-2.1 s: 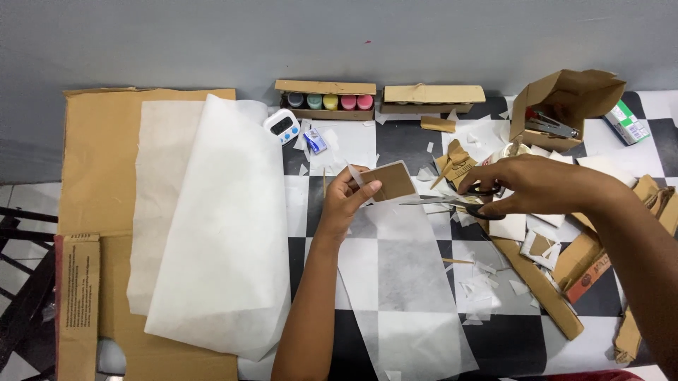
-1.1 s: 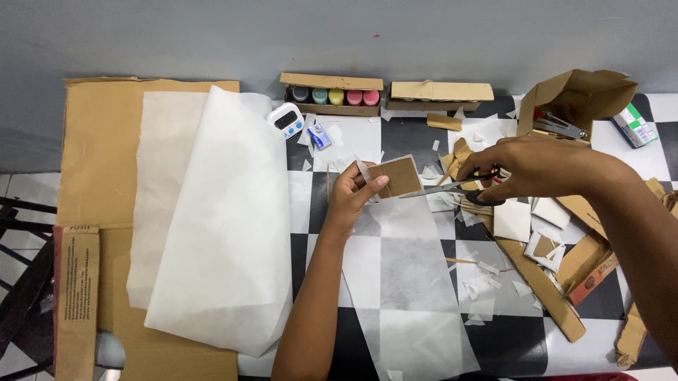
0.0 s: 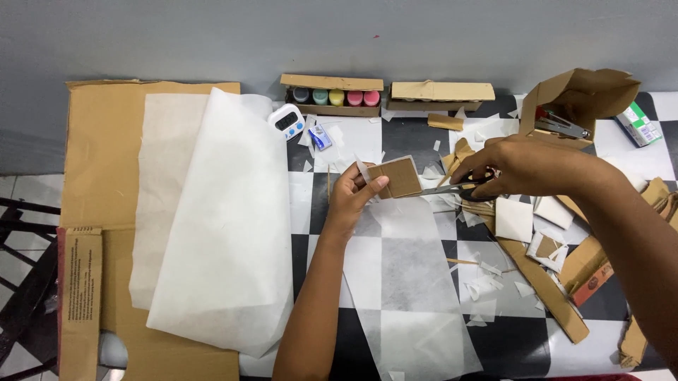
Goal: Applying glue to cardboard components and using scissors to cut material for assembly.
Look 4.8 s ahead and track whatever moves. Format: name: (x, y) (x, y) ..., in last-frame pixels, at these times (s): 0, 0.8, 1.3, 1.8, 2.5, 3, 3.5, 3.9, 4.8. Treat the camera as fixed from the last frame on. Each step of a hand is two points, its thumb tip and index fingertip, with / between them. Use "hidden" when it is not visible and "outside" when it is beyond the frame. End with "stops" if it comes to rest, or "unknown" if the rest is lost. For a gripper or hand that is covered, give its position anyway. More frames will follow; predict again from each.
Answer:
black-handled scissors: (447, 188) (440, 189) (435, 190) (434, 190) (427, 192) (446, 161) (402, 175) (403, 167) (373, 185)
small cardboard square covered with white paper: (393, 178) (395, 177) (394, 178) (394, 178) (395, 178) (357, 154) (366, 161) (372, 171) (333, 158)
left hand: (384, 179)/(380, 170) (385, 179)/(381, 169) (384, 178)/(380, 169) (385, 177)/(381, 169) (386, 178)/(381, 169) (355, 166)/(341, 159) (370, 169)/(356, 163) (380, 178)/(364, 166) (343, 158)/(327, 147)
right hand: (476, 197)/(451, 183) (469, 195)/(443, 186) (459, 200)/(435, 187) (459, 199)/(436, 188) (453, 201)/(430, 187) (473, 184)/(453, 157) (386, 187)/(399, 152) (382, 184)/(394, 159) (373, 209)/(372, 180)

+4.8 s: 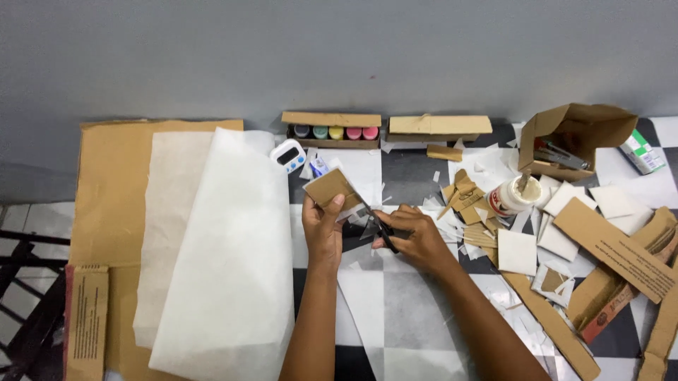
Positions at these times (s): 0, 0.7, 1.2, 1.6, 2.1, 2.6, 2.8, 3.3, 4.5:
black-handled scissors: (373, 218) (374, 218) (378, 220) (379, 213) (414, 194) (429, 196) (438, 193) (437, 195) (385, 222)
small cardboard square covered with white paper: (333, 194) (334, 194) (342, 199) (348, 199) (355, 203) (377, 216) (385, 201) (384, 206) (342, 202)
left hand: (342, 194)/(327, 183) (343, 197)/(327, 183) (351, 200)/(337, 185) (357, 203)/(346, 188) (364, 208)/(350, 199) (390, 223)/(380, 219) (356, 203)/(357, 178) (389, 212)/(381, 210) (356, 200)/(350, 202)
right hand: (373, 242)/(372, 213) (370, 244)/(369, 211) (376, 242)/(375, 212) (377, 239)/(377, 208) (397, 220)/(401, 194) (394, 223)/(403, 199) (401, 210)/(415, 193) (399, 211)/(415, 195) (381, 256)/(380, 222)

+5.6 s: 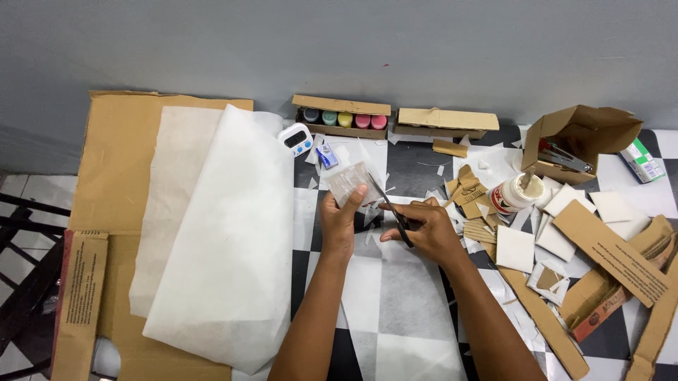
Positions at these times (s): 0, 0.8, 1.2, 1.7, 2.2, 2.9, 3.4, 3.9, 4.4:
black-handled scissors: (390, 207) (395, 207) (398, 206) (416, 194) (430, 192) (397, 203) stops
small cardboard square covered with white paper: (352, 185) (361, 189) (367, 191) (368, 191) (379, 189) (328, 176) (355, 180) stops
left hand: (366, 184)/(358, 189) (375, 186)/(365, 193) (384, 189)/(372, 195) (377, 191)/(372, 194) (382, 188)/(376, 185) (329, 175)/(329, 173) (356, 182)/(353, 176) stops
right hand: (381, 239)/(383, 208) (382, 234)/(385, 207) (385, 230)/(391, 209) (392, 223)/(404, 188) (394, 209)/(405, 191) (386, 234)/(393, 203) (384, 235)/(391, 205) (383, 231)/(392, 203) (383, 229)/(391, 204)

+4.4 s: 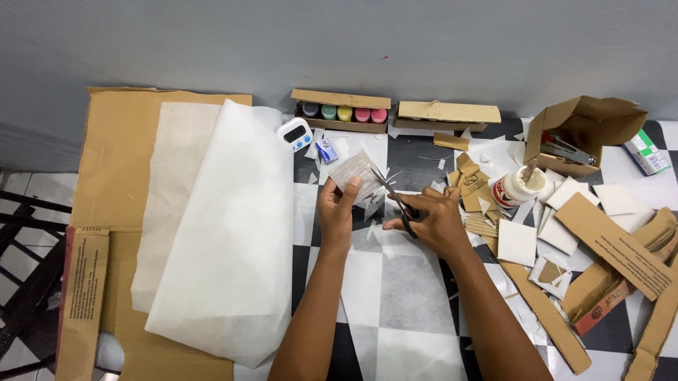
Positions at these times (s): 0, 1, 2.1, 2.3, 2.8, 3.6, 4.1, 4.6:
black-handled scissors: (394, 196) (395, 195) (401, 194) (405, 198) (438, 180) (391, 198) stops
small cardboard square covered with white paper: (356, 178) (361, 179) (375, 186) (381, 190) (391, 203) (344, 180) stops
left hand: (359, 177)/(355, 172) (362, 180)/(361, 177) (376, 185)/(374, 184) (384, 193)/(381, 190) (395, 206)/(392, 203) (353, 174)/(346, 174) stops
right hand: (383, 225)/(390, 199) (386, 223)/(392, 198) (389, 215)/(396, 199) (389, 219)/(402, 202) (396, 203)/(408, 179) (384, 232)/(390, 199) (385, 233)/(391, 207) (379, 228)/(389, 204)

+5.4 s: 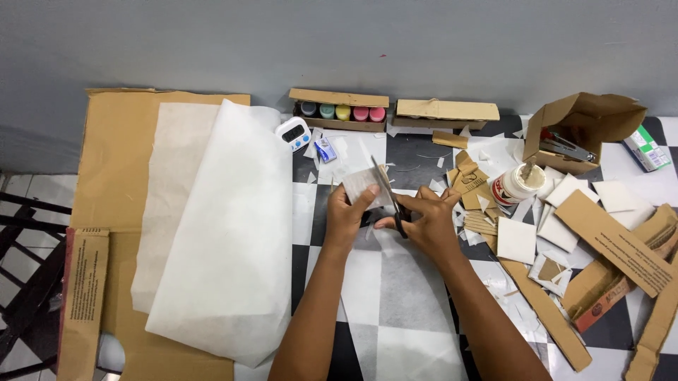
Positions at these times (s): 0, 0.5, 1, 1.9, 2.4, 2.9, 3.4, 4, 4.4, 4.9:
black-handled scissors: (391, 196) (391, 196) (392, 196) (425, 199) (416, 202) (419, 209) (407, 200) (407, 200) (407, 200) hidden
small cardboard square covered with white paper: (367, 188) (353, 184) (366, 189) (363, 186) (368, 182) (381, 193) (393, 193) (417, 264) (415, 263) (471, 191)
narrow translucent white paper sheet: (395, 296) (395, 296) (395, 296) (395, 296) (395, 296) (395, 296) (395, 296) (395, 296) (410, 291) (412, 235)
left hand: (383, 187)/(369, 195) (366, 176)/(354, 184) (379, 184)/(367, 191) (370, 188)/(365, 178) (368, 182)/(366, 178) (369, 195)/(375, 185) (384, 198)/(384, 178) (352, 175)/(361, 171) (339, 170)/(354, 169) (384, 195)/(375, 194)
right hand: (377, 224)/(391, 199) (377, 225)/(383, 194) (379, 224)/(390, 203) (403, 206)/(419, 191) (418, 217)/(425, 191) (414, 225)/(422, 204) (409, 214)/(397, 188) (421, 271)/(430, 248) (418, 276)/(424, 280) (470, 201)/(477, 197)

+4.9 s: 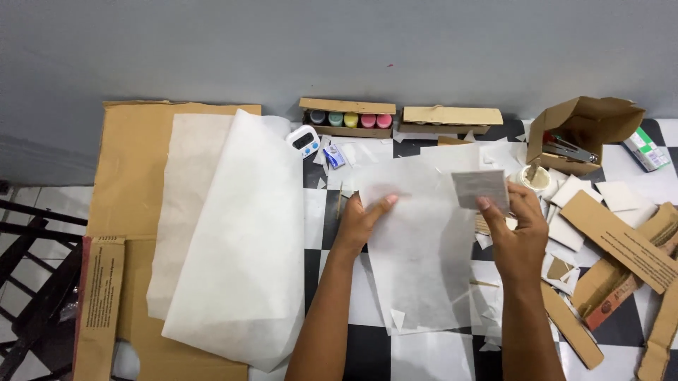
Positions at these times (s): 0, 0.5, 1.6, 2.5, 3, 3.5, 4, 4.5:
small cardboard square covered with white paper: (480, 190) (402, 187) (392, 195) (393, 195) (390, 195) (389, 194) (391, 199) (421, 191)
narrow translucent white paper sheet: (424, 235) (423, 241) (414, 246) (414, 251) (414, 250) (412, 249) (408, 255) (394, 247)
left hand: (396, 197)/(386, 196) (382, 179)/(397, 186) (403, 191)/(398, 189) (402, 186)/(398, 189) (395, 187)/(393, 190) (394, 186)/(393, 190) (397, 190)/(391, 200) (391, 209)/(389, 195)
right hand: (480, 200)/(486, 196) (407, 199)/(414, 195) (406, 193)/(399, 162) (407, 193)/(398, 162) (434, 187)/(424, 144) (436, 180)/(428, 141) (432, 186)/(424, 149) (436, 185)/(430, 175)

